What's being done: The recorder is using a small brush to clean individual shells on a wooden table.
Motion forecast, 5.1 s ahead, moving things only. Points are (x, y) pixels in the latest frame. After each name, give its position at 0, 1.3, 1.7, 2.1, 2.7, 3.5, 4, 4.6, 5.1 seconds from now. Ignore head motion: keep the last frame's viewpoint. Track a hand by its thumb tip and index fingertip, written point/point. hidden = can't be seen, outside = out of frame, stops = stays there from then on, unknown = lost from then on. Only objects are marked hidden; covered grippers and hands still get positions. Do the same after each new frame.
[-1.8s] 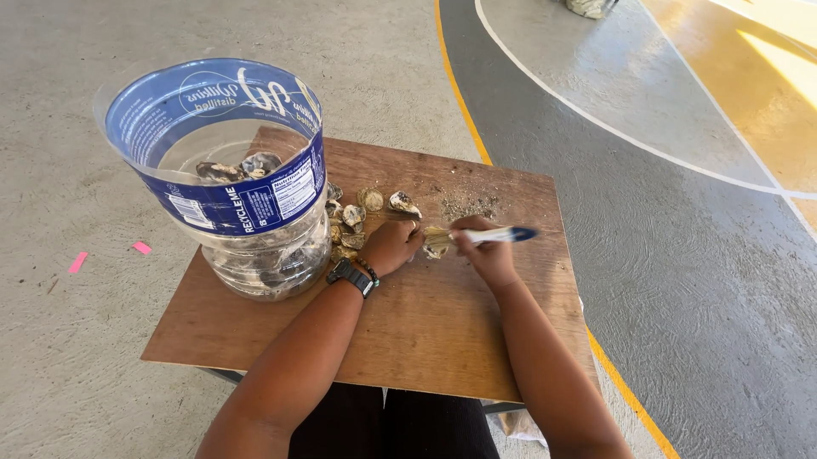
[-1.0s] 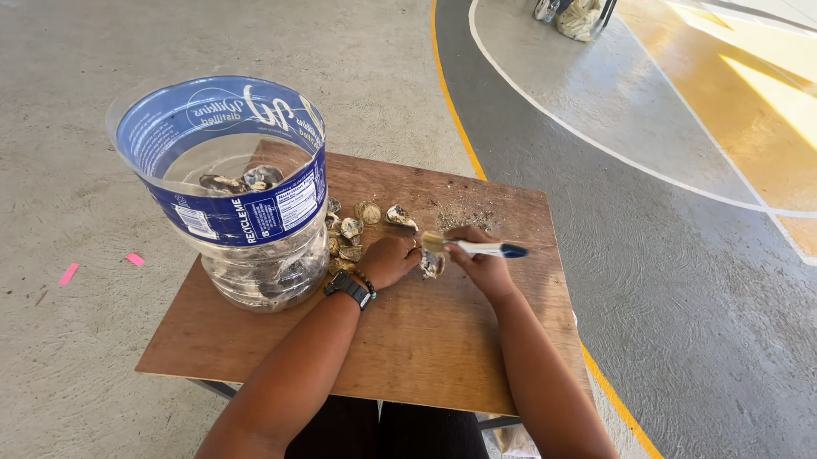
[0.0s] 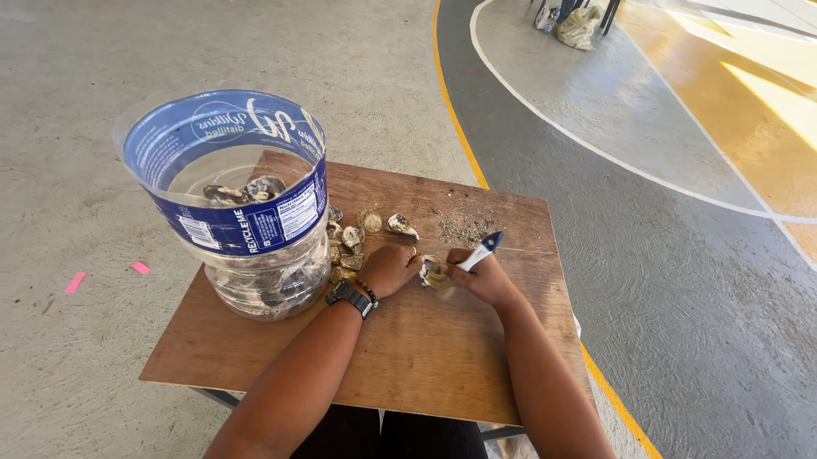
white paintbrush with blue tip: (470, 261) (476, 260) (477, 259) (509, 242) (480, 256) (498, 249) (491, 250) (472, 258) (471, 258)
left hand: (422, 259)/(408, 266) (420, 253)/(414, 255) (420, 247)/(417, 256) (422, 246)/(435, 243) (429, 266)/(436, 235) (421, 266)/(433, 248) (426, 270)/(431, 253) (420, 272)/(431, 256) (421, 272)/(428, 258)
right hand: (446, 268)/(449, 274) (451, 263)/(453, 270) (453, 262)/(451, 267) (496, 226)/(485, 237) (450, 252)/(449, 254) (472, 238)/(467, 241) (464, 241)/(462, 248) (443, 257)/(441, 257) (444, 257)/(444, 260)

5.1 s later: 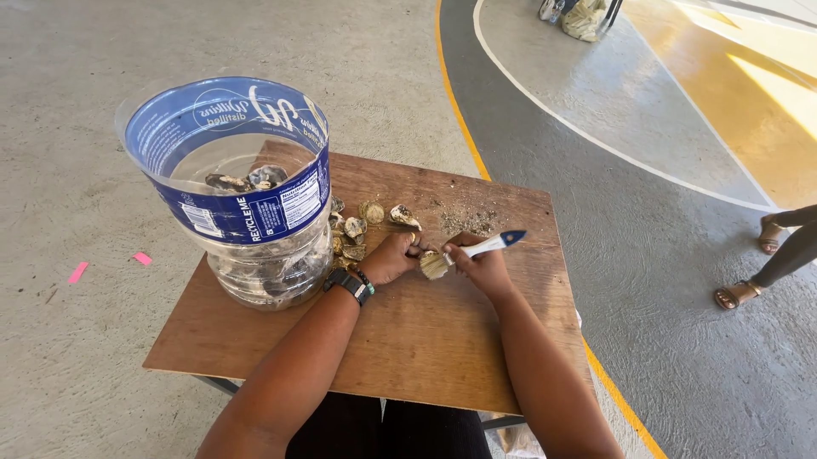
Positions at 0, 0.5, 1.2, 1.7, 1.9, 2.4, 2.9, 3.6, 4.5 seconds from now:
white paintbrush with blue tip: (474, 250) (476, 247) (499, 241) (489, 245) (478, 247) (483, 247) (489, 243) (481, 248) (481, 249)
right hand: (446, 249)/(446, 252) (451, 244)/(448, 246) (474, 230)/(468, 237) (463, 239)/(458, 244) (453, 244)/(450, 245) (459, 241)/(456, 242) (464, 236)/(462, 239) (454, 244)/(450, 246) (452, 246)/(449, 247)

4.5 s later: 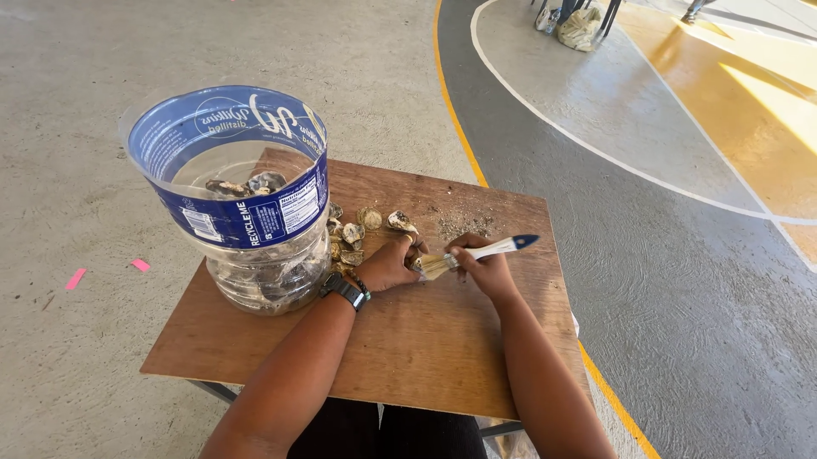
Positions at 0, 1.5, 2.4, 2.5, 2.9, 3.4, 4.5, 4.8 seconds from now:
left hand: (424, 279)/(424, 252) (425, 271)/(427, 248) (422, 277)/(427, 246) (424, 277)/(429, 250) (425, 276)/(430, 244) (422, 267)/(426, 233) stops

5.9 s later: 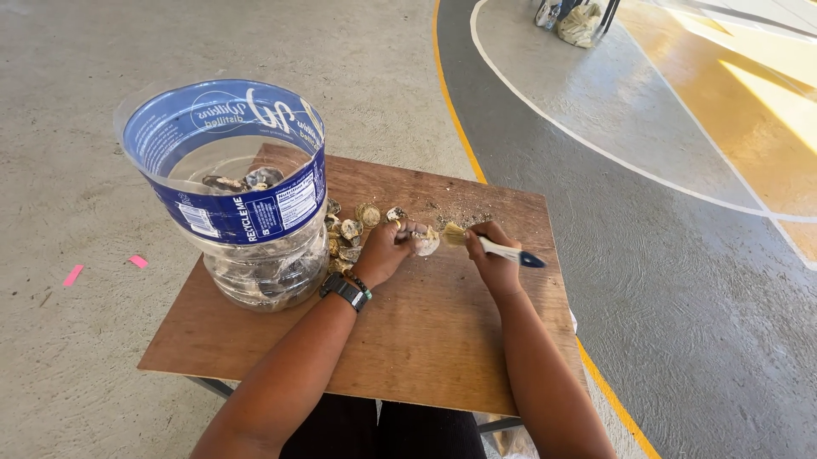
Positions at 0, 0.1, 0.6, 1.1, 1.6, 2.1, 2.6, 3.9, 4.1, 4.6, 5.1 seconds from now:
right hand: (466, 233)/(470, 234) (466, 236)/(468, 238) (464, 235)/(464, 237) (456, 240)/(457, 241) (457, 241)/(459, 239) (450, 245)/(452, 244) (452, 245)/(453, 244) (469, 233)/(472, 233) (464, 239)/(463, 239) stops

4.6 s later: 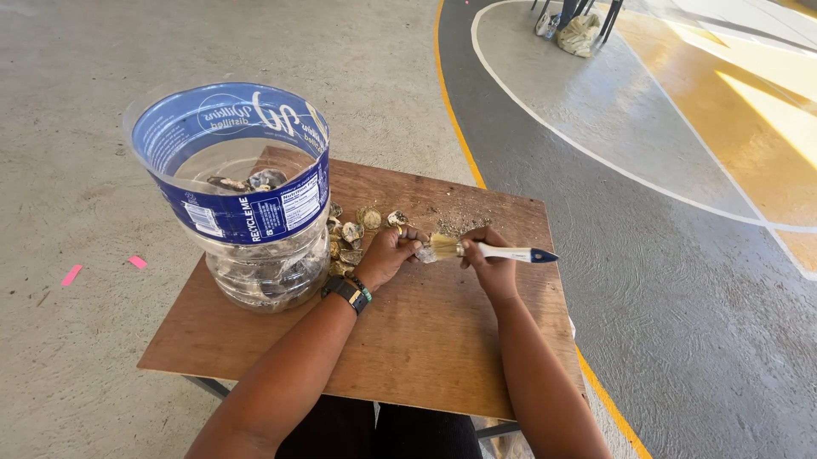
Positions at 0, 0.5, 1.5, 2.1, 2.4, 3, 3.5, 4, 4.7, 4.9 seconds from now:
white paintbrush with blue tip: (493, 251) (491, 252) (483, 256) (475, 258) (495, 252) (484, 254) (485, 253) (481, 254) (503, 247) (491, 257)
whitish oyster shell: (428, 250) (429, 249) (432, 245) (431, 248) (426, 248) (430, 245) (428, 248) (434, 241) (424, 229) (425, 233)
left hand: (420, 244)/(426, 240) (418, 241)/(424, 238) (418, 240)/(423, 238) (418, 244)/(425, 241) (416, 240)/(420, 237) (417, 240)/(422, 238) (417, 239)/(422, 238) (420, 245)/(425, 233) (415, 240)/(414, 224) (413, 229)/(418, 242)
right hand: (463, 242)/(463, 241) (461, 243)/(461, 244) (452, 249)/(452, 246) (445, 252)/(447, 250) (464, 242)/(467, 241) (452, 248)/(452, 246) (454, 246)/(455, 243) (455, 248)/(451, 246) (478, 232)/(478, 232) (465, 242)/(467, 243)

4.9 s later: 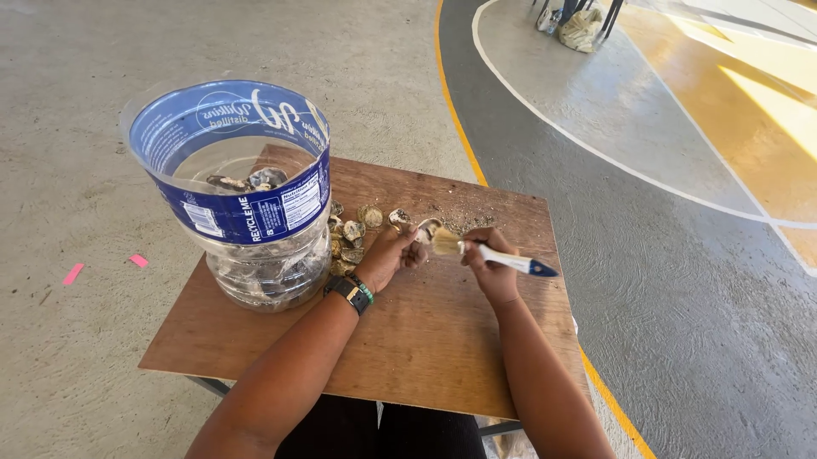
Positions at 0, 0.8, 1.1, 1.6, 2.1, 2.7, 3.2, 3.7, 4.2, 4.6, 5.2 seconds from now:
white paintbrush with blue tip: (493, 255) (481, 258) (476, 257) (482, 252) (502, 249) (502, 244) (505, 249) (500, 251) (506, 253) (505, 256) (481, 263)
whitish oyster shell: (426, 232) (423, 250) (424, 248) (426, 253) (425, 243) (434, 237) (439, 254) (435, 252) (435, 259) stops
left hand: (414, 228)/(419, 241) (417, 236)/(412, 243) (419, 234)/(413, 241) (419, 237)/(414, 244) (416, 239)/(418, 237) (424, 243)/(425, 244) (433, 258)/(431, 254) (431, 258)/(425, 253) (431, 260)/(418, 265) (425, 257)/(418, 261) (423, 262)/(417, 260)
right hand: (467, 241)/(468, 241) (452, 251)/(455, 251) (448, 255)/(449, 257) (450, 245)/(454, 241) (480, 235)/(476, 247) (478, 228)/(480, 230) (481, 231)/(480, 236) (476, 234)/(474, 236) (481, 235)/(475, 241) (481, 237)/(473, 242) (457, 250)/(453, 255)

